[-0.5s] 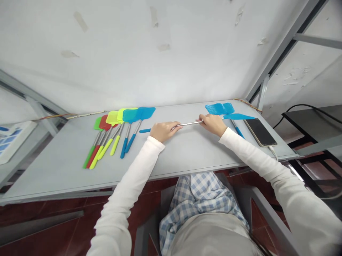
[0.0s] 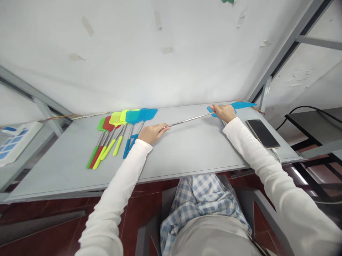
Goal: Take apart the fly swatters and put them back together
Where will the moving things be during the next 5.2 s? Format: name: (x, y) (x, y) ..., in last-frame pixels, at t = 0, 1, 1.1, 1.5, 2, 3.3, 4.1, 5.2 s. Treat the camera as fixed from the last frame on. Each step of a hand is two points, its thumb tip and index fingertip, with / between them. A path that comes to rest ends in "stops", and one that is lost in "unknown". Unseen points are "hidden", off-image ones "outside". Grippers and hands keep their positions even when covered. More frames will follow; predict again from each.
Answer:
blue telescopic fly swatter: (191, 119) (192, 118) (192, 118) (190, 117) (183, 115) (182, 123) (182, 123) (193, 116)
left hand: (169, 128)/(165, 128) (173, 123)/(168, 124) (173, 122)/(167, 125) (171, 123)/(164, 126) (163, 121)/(157, 123) (180, 125)/(176, 124) (182, 126)/(180, 124) (182, 125)/(184, 128)
right hand: (210, 106)/(215, 109) (209, 108)/(212, 112) (209, 108)/(213, 111) (208, 108)/(213, 111) (216, 106)/(213, 99) (200, 121)/(196, 121) (198, 121)/(192, 121) (197, 115)/(198, 118)

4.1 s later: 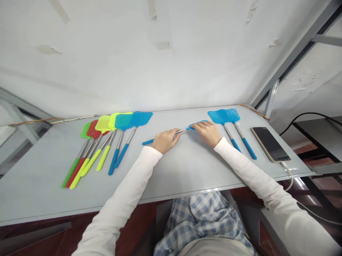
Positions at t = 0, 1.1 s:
blue telescopic fly swatter: (181, 131) (192, 123)
right hand: (198, 129)/(192, 128) (198, 123)/(198, 125)

